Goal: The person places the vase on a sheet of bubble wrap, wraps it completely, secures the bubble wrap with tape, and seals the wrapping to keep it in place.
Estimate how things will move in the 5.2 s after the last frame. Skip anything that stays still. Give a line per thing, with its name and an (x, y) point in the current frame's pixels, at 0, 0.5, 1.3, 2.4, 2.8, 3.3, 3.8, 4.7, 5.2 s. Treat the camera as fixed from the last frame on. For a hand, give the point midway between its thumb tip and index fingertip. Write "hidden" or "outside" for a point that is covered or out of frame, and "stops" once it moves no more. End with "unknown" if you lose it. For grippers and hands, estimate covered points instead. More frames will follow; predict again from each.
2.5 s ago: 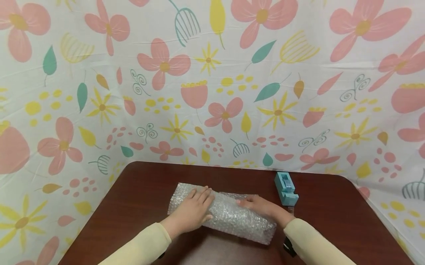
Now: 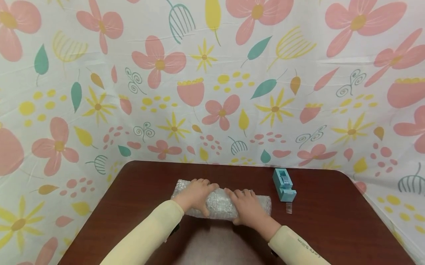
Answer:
left hand: (220, 200) (221, 198) (226, 207) (223, 202) (224, 204) (225, 215) (224, 212) (225, 205) (225, 201)

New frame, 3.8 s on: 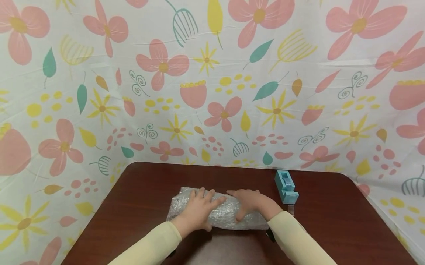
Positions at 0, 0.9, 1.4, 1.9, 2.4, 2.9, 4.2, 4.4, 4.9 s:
bubble-wrapped vase: (219, 211) (221, 208) (221, 204) (222, 203) (220, 201) (219, 200) (216, 196) (216, 196) (217, 203)
left hand: (226, 213) (227, 206) (227, 203) (228, 199) (228, 201) (227, 210) (223, 204) (224, 204) (224, 211)
right hand: (239, 207) (240, 213) (240, 206) (239, 204) (240, 203) (240, 201) (239, 199) (239, 199) (239, 206)

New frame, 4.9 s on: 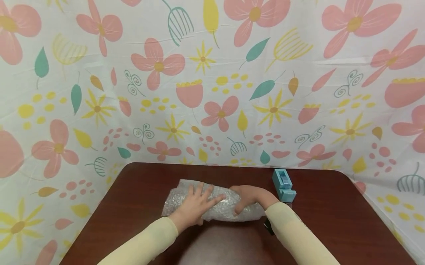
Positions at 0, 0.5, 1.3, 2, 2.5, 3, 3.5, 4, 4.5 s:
left hand: (222, 210) (221, 215) (221, 208) (219, 201) (220, 200) (220, 198) (221, 196) (218, 195) (221, 197)
right hand: (237, 205) (237, 204) (235, 214) (239, 204) (239, 202) (238, 200) (229, 202) (237, 200) (234, 205)

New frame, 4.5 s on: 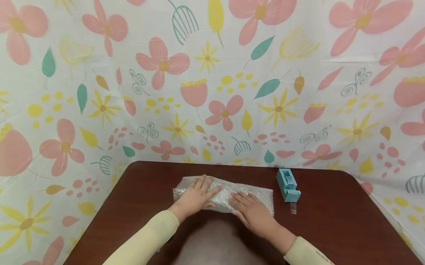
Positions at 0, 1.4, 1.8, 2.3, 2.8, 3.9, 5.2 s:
bubble-wrapped vase: (222, 197) (223, 190) (224, 195) (226, 200) (226, 202) (224, 204) (222, 209)
right hand: (238, 205) (242, 193) (242, 196) (242, 201) stops

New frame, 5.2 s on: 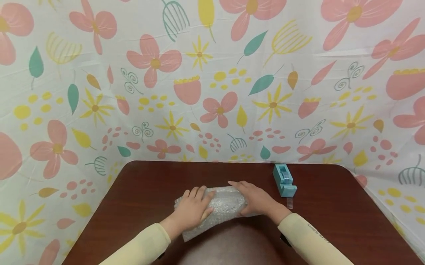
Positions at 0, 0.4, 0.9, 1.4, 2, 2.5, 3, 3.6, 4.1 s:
bubble-wrapped vase: (218, 206) (217, 209) (215, 211) (214, 212) (216, 212) (224, 213) (227, 211) stops
left hand: (221, 200) (219, 200) (221, 206) (222, 207) (228, 214) (231, 209) (241, 223) (247, 223) (244, 223)
right hand: (240, 199) (240, 200) (238, 198) (236, 195) (232, 190) (236, 183) (235, 183) (234, 181) (244, 178)

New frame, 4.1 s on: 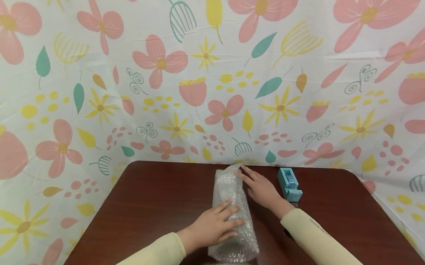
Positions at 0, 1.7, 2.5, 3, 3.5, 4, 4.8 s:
strip of clear tape: hidden (300, 202) (297, 202) (297, 202) (296, 202) (296, 202) (288, 205)
right hand: (249, 182) (314, 195) (305, 195) (303, 197) (302, 196) (301, 197) (294, 200)

